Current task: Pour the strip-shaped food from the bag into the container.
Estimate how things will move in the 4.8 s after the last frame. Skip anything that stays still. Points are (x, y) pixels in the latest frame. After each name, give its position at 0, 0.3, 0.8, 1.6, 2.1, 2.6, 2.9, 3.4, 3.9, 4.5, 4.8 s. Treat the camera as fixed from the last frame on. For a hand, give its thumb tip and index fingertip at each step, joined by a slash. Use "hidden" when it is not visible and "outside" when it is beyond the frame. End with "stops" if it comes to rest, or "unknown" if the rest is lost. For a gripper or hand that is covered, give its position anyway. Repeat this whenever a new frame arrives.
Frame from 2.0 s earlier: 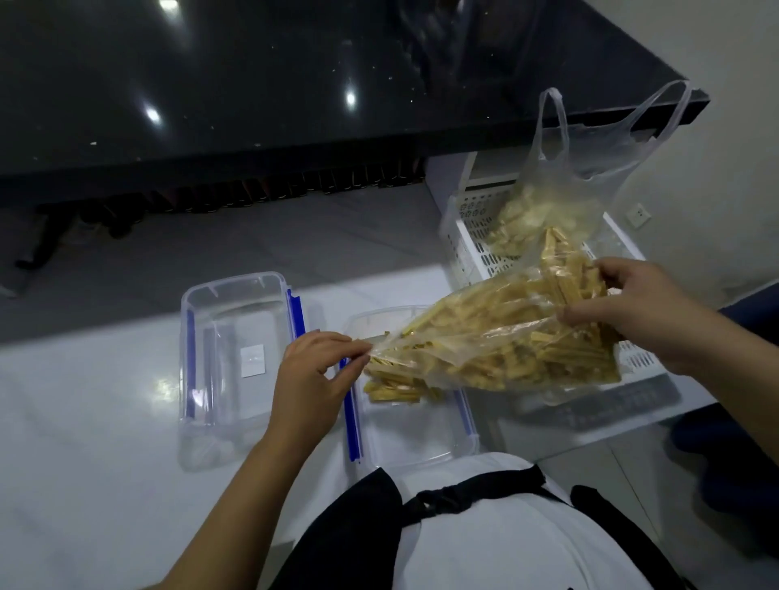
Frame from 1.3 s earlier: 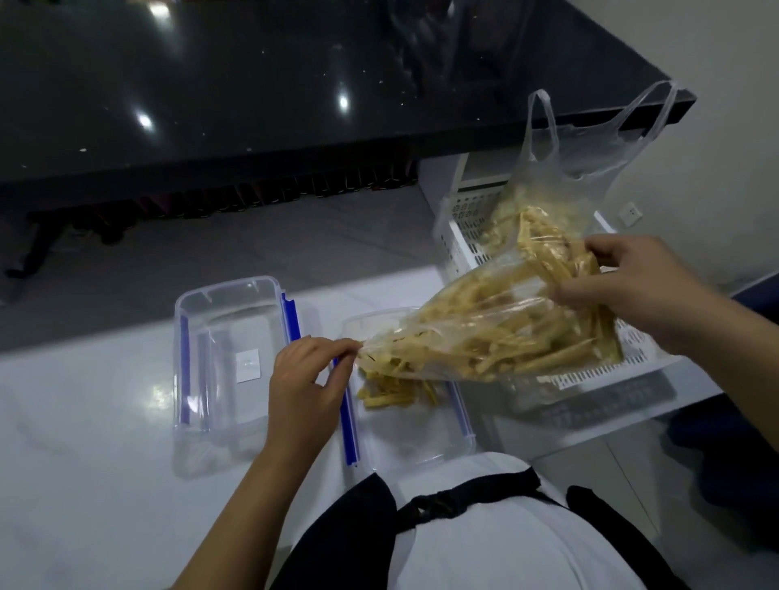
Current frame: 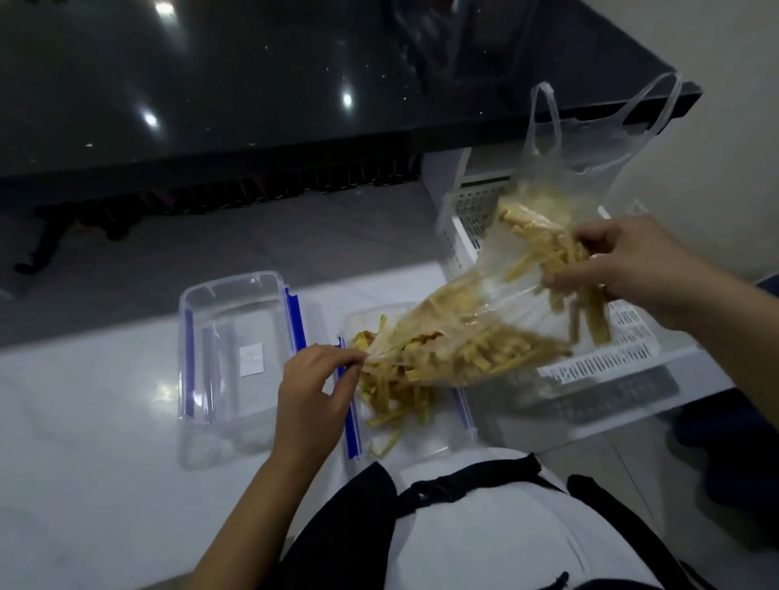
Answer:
clear plastic bag for yellow food strips: (502, 310) (492, 317) (487, 316) (472, 300) (438, 312) (435, 299) (418, 293) (381, 316) (396, 329) (401, 327) (398, 320)
clear container with blue latches: (408, 392) (408, 392) (408, 392) (408, 392) (408, 392) (395, 383) (401, 387) (389, 387) stops
left hand: (359, 364)/(362, 357) (361, 378)/(357, 371) (343, 357)/(343, 318) (383, 396)/(369, 340) (364, 313)/(373, 291) (326, 312)/(344, 288) (312, 348)/(320, 307) (306, 388)/(285, 328) (348, 319)/(339, 264) (325, 298)/(334, 290) (301, 264)/(311, 262)
right hand: (542, 290)/(539, 259) (524, 294)/(523, 273) (530, 291)/(528, 266) (497, 270)/(490, 228) (454, 291)/(444, 257) (448, 277)/(440, 241) (433, 271)/(421, 231) (404, 302)/(380, 259) (419, 316)/(395, 277) (417, 307)/(403, 277) (428, 311)/(413, 275)

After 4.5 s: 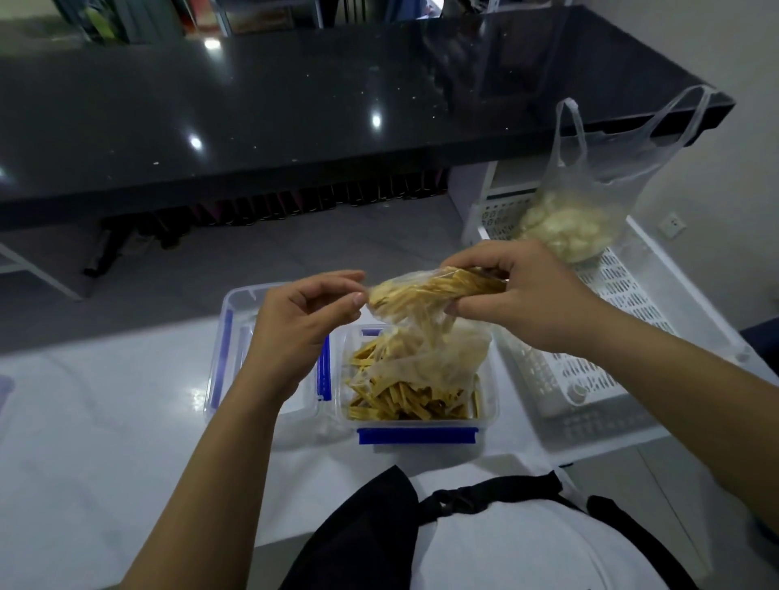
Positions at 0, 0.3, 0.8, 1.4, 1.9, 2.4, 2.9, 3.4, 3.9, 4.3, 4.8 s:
clear plastic bag for yellow food strips: (428, 326) (425, 320) (414, 326) (424, 317) (417, 302) (421, 318) (433, 257) (447, 242) (429, 219) (419, 202) (435, 260)
left hand: (358, 298)/(366, 290) (337, 266)/(346, 263) (334, 262)/(344, 254) (320, 250)/(330, 241) (290, 232)/(300, 220) (381, 339)/(375, 303) (365, 286)/(376, 286) (360, 266)/(378, 266) (335, 249)/(353, 246) (318, 230)/(335, 229) (347, 281)/(310, 232)
right hand: (444, 307)/(432, 278) (455, 311)/(440, 277) (460, 368)/(462, 321) (490, 288)/(486, 285) (513, 242)/(510, 225) (480, 340)/(478, 332) (485, 313)/(477, 312) (495, 312)/(482, 313) (488, 295)/(474, 298) (483, 285)/(476, 282) (504, 289)/(505, 290)

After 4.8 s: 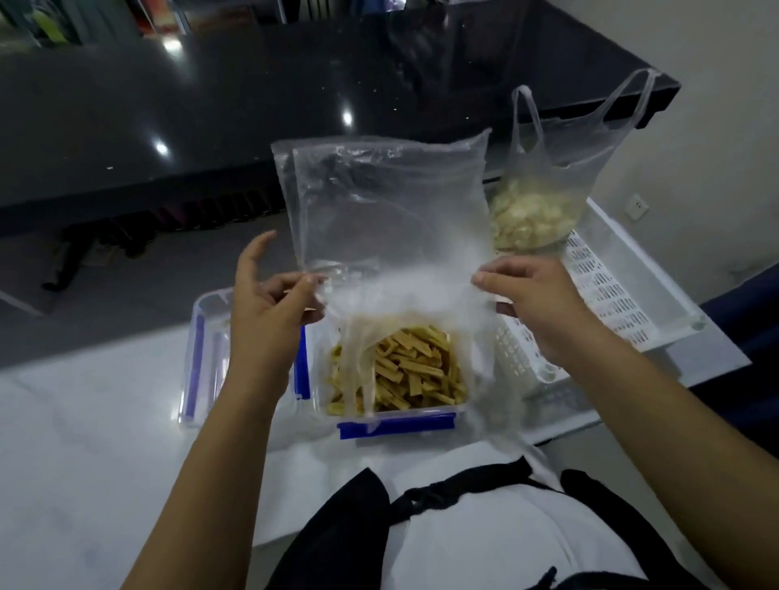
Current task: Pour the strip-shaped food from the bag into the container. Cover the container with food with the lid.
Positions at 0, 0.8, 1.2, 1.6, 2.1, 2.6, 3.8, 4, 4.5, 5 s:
clear plastic bag for yellow food strips: (396, 249) (627, 305) (589, 321) (581, 318) (570, 317) stops
clear lid with blue rim and label: hidden hidden hidden outside outside outside (209, 325) (340, 328) (449, 319) (454, 293)
left hand: (315, 277)/(274, 230) (563, 290)/(553, 272) (577, 329)/(548, 297) (575, 319)/(547, 286) (306, 374)/(242, 350) outside (245, 415)/(92, 342) (307, 399)/(240, 328) (441, 399)/(430, 331) (292, 420)/(280, 395)
right hand: (470, 275)/(471, 276) (684, 298)/(695, 269) (580, 315)/(566, 286) (577, 301)/(559, 278) (442, 341)/(407, 294) (48, 569)/(23, 514) (221, 327)/(225, 302) (371, 302)/(355, 285) (448, 355)/(435, 219) (458, 357)/(410, 227)

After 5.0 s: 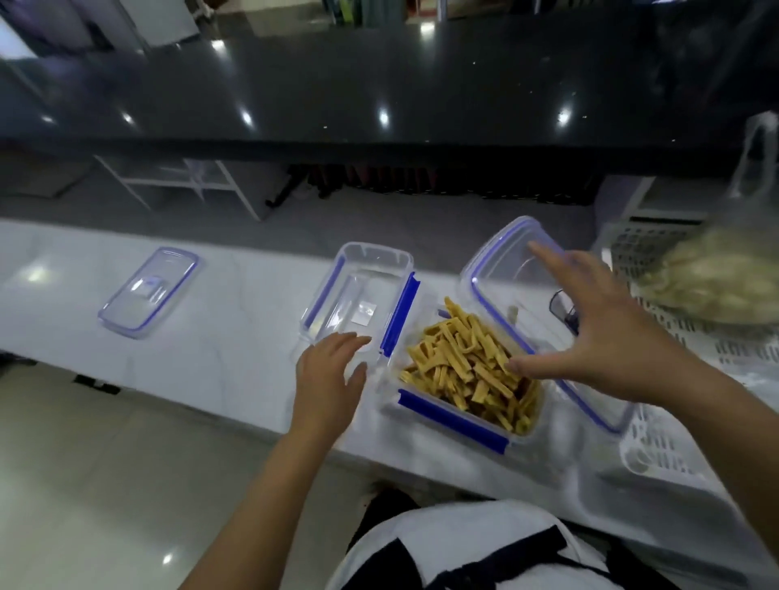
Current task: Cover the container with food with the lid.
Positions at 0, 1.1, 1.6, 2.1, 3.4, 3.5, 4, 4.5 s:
clear container with blue latches: (469, 375) (455, 374) (453, 377) (445, 362) (459, 365) stops
clear lid with blue rim and label: (554, 322) (469, 368) (469, 369) (503, 353) (487, 421) (474, 407) (475, 400) (474, 381)
left hand: (366, 364)/(366, 341) (425, 414)/(408, 388) (398, 384)/(399, 362) (394, 366)/(382, 330) (409, 381)/(402, 340) stops
right hand: (508, 375)/(526, 238) (423, 406)/(425, 310) (408, 387)/(438, 303) (430, 342)/(500, 276) (419, 429)/(475, 355) (407, 411)/(467, 344) (406, 401)/(466, 332) (401, 380)/(460, 313)

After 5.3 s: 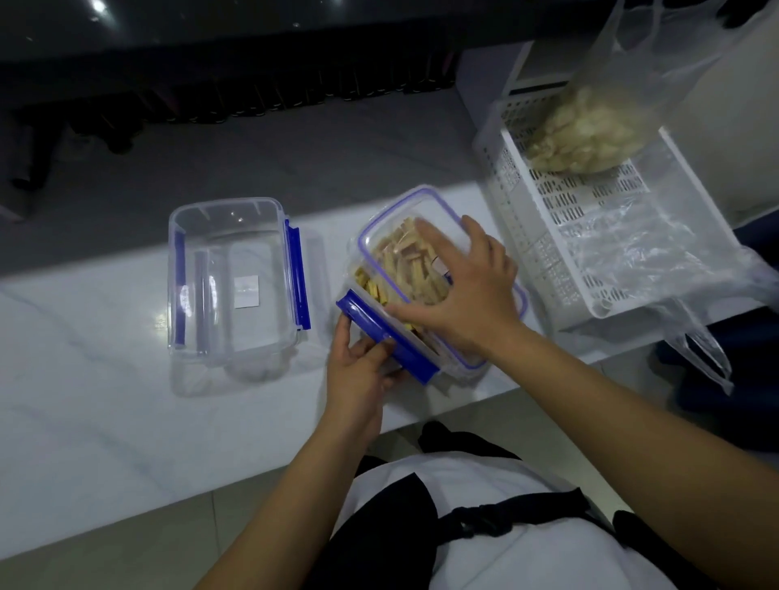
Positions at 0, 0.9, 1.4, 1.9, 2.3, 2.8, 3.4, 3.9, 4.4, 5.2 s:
clear lid with blue rim and label: (441, 277) (409, 259) (445, 293) (520, 357) (485, 322) (482, 278) (439, 283) (419, 276) (427, 299) (431, 296)
left hand: (392, 339)/(359, 299) (397, 337)/(358, 300) (395, 334)/(364, 296) (393, 328)/(357, 292) (393, 324)/(356, 290) (392, 326)/(359, 289) (391, 322)/(362, 285) (387, 313)/(347, 273) (391, 307)/(353, 265) (391, 303)/(357, 264)
right hand: (390, 299)/(424, 214) (351, 278)/(385, 206) (390, 320)/(419, 239) (463, 386)/(485, 299) (433, 351)/(459, 268) (427, 309)/(462, 221) (381, 308)/(413, 229) (386, 278)/(395, 222) (413, 297)/(413, 250) (466, 275)/(468, 256)

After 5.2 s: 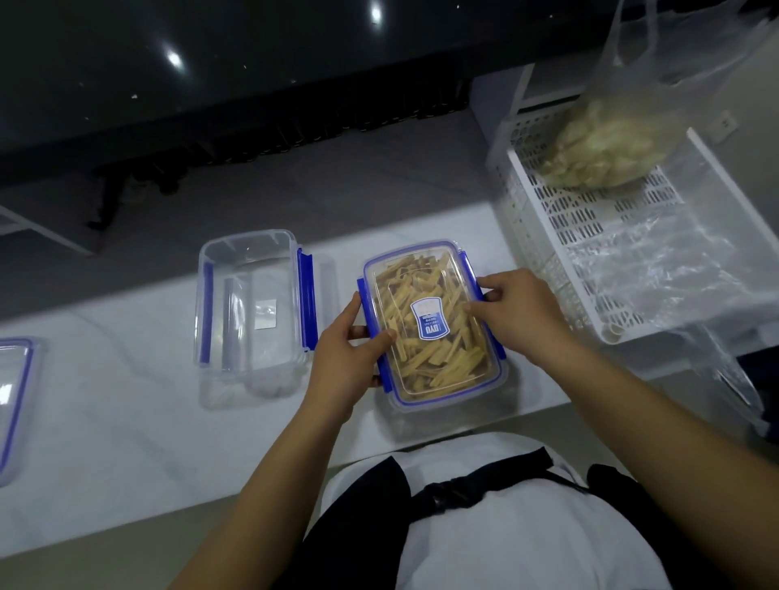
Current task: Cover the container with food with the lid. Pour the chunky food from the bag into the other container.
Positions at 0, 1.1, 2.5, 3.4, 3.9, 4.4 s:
clear container with blue latches: (432, 328) (446, 295) (454, 296) stops
clear lid with blue rim and label: (431, 320) (446, 287) (454, 284) stops
handled plastic bag of pale food chunks: (611, 134) (611, 134) (625, 126) (633, 74) (454, 244) (383, 256)
left hand: (389, 327)/(360, 289) (410, 313)/(389, 261) outside outside outside (113, 174)/(138, 152)
right hand: (464, 300)/(469, 279) (488, 291)/(491, 250) outside (775, 120)/(652, 128) (380, 277)/(321, 274) (391, 259)/(399, 247)

